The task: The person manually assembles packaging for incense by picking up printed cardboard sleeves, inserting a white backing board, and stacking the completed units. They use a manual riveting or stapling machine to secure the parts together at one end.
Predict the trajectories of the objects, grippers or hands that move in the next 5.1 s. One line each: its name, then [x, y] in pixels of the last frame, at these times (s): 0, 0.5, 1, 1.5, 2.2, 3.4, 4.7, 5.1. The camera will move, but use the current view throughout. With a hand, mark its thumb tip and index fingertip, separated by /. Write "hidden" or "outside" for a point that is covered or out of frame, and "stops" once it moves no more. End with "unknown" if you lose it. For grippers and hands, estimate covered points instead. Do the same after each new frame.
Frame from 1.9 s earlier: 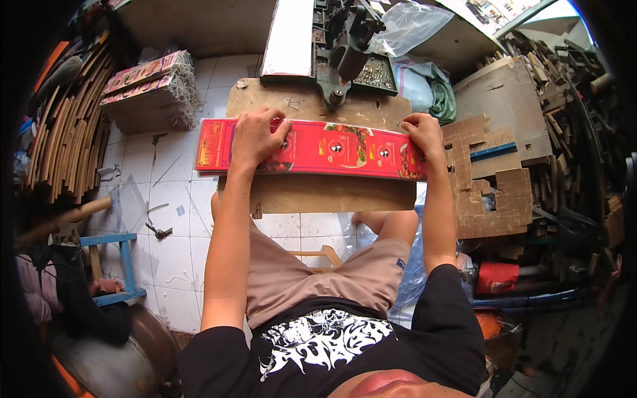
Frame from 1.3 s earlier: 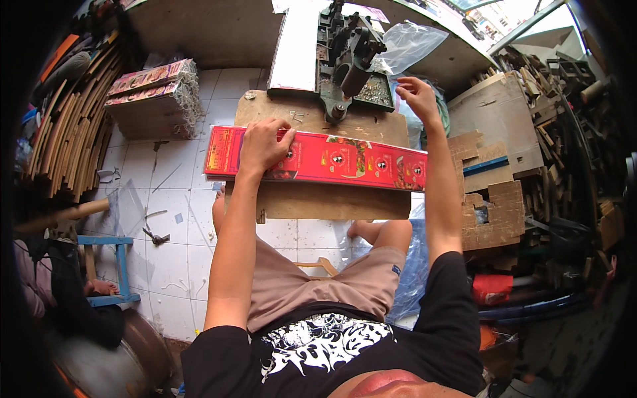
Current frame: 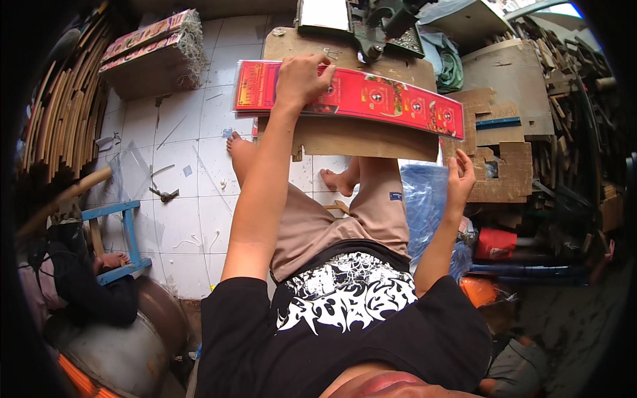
red printed sleeve with white backing: [353, 96] [351, 93] [368, 96] [383, 96] [407, 84] [374, 93] [388, 95] [359, 147]
left hand: [333, 67]/[326, 64] [332, 68]/[325, 65] [324, 68]/[317, 64] [323, 71]/[316, 67] [391, 101]/[392, 84] [487, 237]/[496, 206] [215, 107]/[212, 94] [216, 111]/[208, 89]
right hand: [453, 158]/[459, 151] [453, 134]/[467, 134] [449, 126]/[459, 125] [448, 128]/[457, 126] [461, 123]/[472, 119] [463, 135]/[470, 131] [497, 151]/[500, 144] [487, 204]/[479, 191]

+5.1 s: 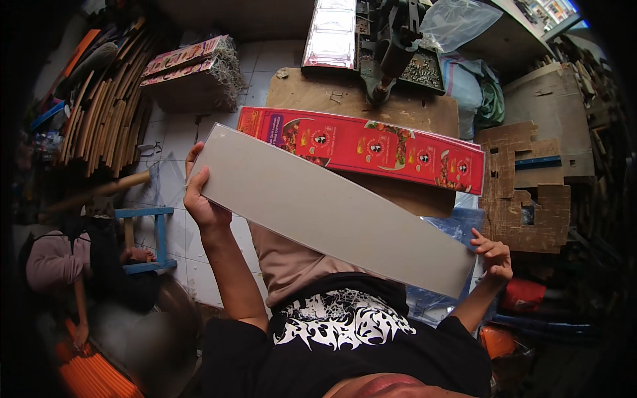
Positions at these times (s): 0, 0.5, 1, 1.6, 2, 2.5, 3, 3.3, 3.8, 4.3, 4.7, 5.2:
red printed sleeve with white backing: [333, 212] [385, 187] [403, 173] [400, 161] [400, 162] [401, 161] [402, 165] [393, 180] [354, 207] [358, 205] [358, 206] [378, 184]
small metal eyelet: hidden hidden hidden hidden hidden hidden hidden hidden [417, 71] [401, 78] [386, 84] hidden
left hand: [205, 167]/[204, 142] [337, 121]/[342, 98] [356, 110]/[356, 105] [354, 108]/[352, 104] [356, 109]/[354, 104] [355, 109]/[354, 105] [356, 108]/[352, 103] [343, 126]/[345, 121] [321, 131]/[328, 124] [324, 127]/[332, 126] [323, 124]/[332, 127] [332, 125]/[336, 119]
right hand: [496, 272]/[489, 256] [418, 228]/[424, 200] [430, 207]/[436, 182] [430, 199]/[434, 177] [430, 200]/[435, 178] [430, 199]/[436, 178] [431, 199]/[438, 176] [428, 222]/[425, 209] [420, 75]/[420, 71] [407, 71]/[407, 68] [386, 86]/[386, 86] [413, 132]/[405, 119]

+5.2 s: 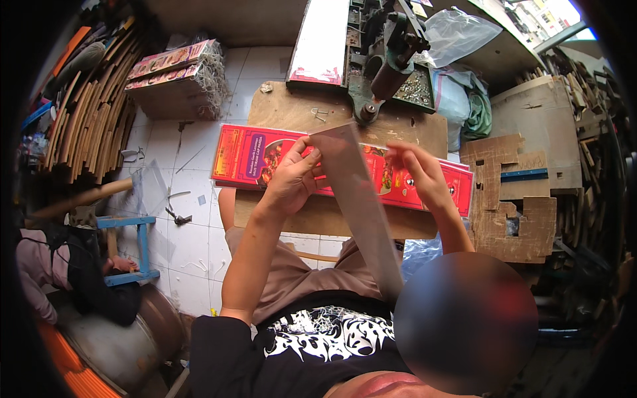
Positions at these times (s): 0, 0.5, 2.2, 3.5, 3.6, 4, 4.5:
red printed sleeve with white backing: [362, 209] [397, 197] [404, 194] stops
left hand: [315, 149]/[320, 141] [362, 129]/[360, 128] [367, 141]/[358, 119] [371, 141]/[355, 109] stops
right hand: [400, 156]/[392, 142] [416, 208]/[431, 177] [425, 186]/[430, 167] stops

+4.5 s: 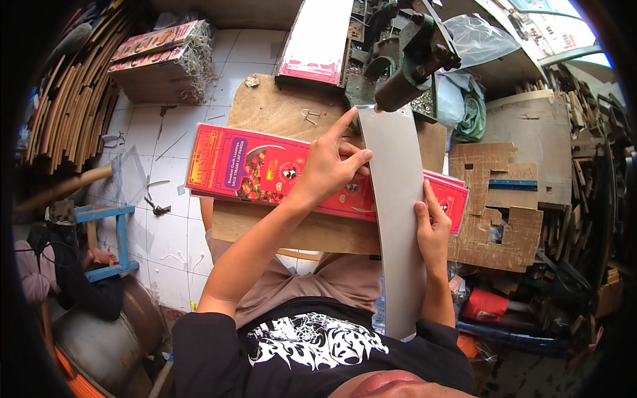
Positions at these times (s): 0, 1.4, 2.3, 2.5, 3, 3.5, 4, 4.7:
red printed sleeve with white backing: [400, 213] [398, 213] [398, 215] [397, 215] [397, 221] [377, 239] [342, 259] [340, 256]
left hand: [369, 155]/[351, 113] [368, 154]/[351, 113] [367, 153]/[350, 113] [367, 154]/[350, 114] [366, 154]/[350, 114] [365, 185]/[357, 141] [310, 224]/[331, 192] [269, 216]/[280, 196]
right hand: [419, 203]/[425, 184] [418, 202]/[425, 182] [417, 202]/[426, 181] [417, 203]/[424, 182] [418, 203]/[426, 182] [404, 281]/[383, 254] [352, 267]/[368, 242] [356, 257]/[371, 233]

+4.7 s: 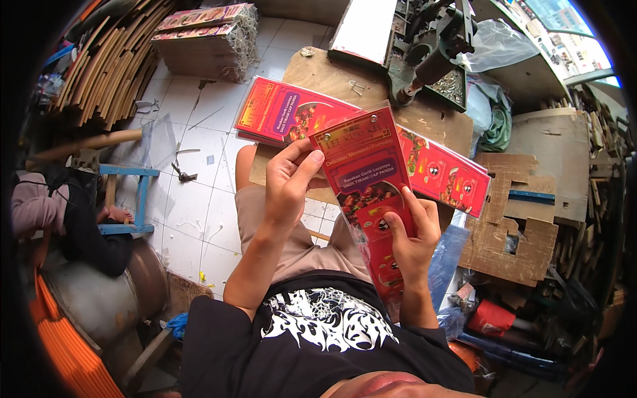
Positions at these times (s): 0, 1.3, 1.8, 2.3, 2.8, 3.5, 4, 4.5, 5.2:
red printed sleeve with white backing: [374, 204] [321, 197] [360, 184] [369, 142] [362, 160] [356, 172] [370, 133] [377, 121] [374, 121]
stack of red printed sleeves: [370, 144] [370, 144] [370, 144] [370, 167] [362, 176] [364, 179] [354, 182] stops
left hand: [316, 152]/[327, 139] [187, 171]/[196, 160] [205, 150]/[215, 141] [239, 111]/[241, 108] [232, 132]/[234, 130] [222, 141]/[223, 140] [244, 97]/[235, 102] [410, 251]/[419, 248] [430, 267]/[409, 259]
right hand: [387, 214]/[404, 188] [483, 234]/[495, 223] [495, 224]/[487, 217] [483, 188]/[482, 185] [478, 202]/[477, 199] [478, 208]/[476, 206] [482, 172]/[478, 176] [482, 161]/[477, 164] [483, 162]/[479, 164]

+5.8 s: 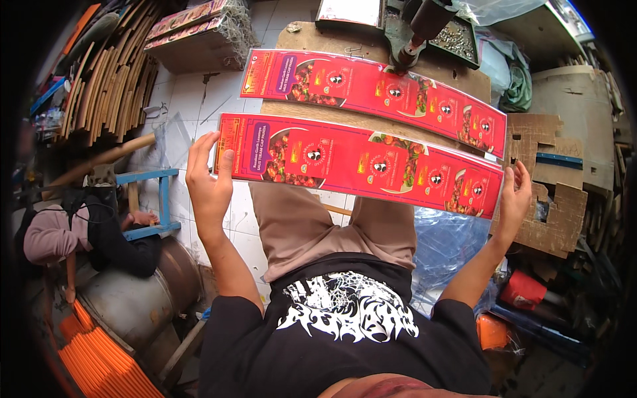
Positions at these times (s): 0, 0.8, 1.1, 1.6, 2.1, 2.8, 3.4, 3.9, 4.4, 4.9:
small metal eyelet: hidden hidden hidden [452, 27] [445, 27] [414, 51] [409, 51] hidden hidden hidden
left hand: [229, 148]/[218, 133] [237, 142]/[219, 129] [235, 141]/[218, 127] [239, 139]/[221, 126] stops
right hand: [508, 165]/[514, 159] [440, 39]/[438, 28] [441, 27]/[437, 21] [453, 31]/[452, 24] [448, 31]/[444, 25] [419, 51]/[416, 49] [430, 43]/[427, 37] [448, 24]/[449, 21] [445, 22]/[444, 20] [499, 45]/[491, 39]

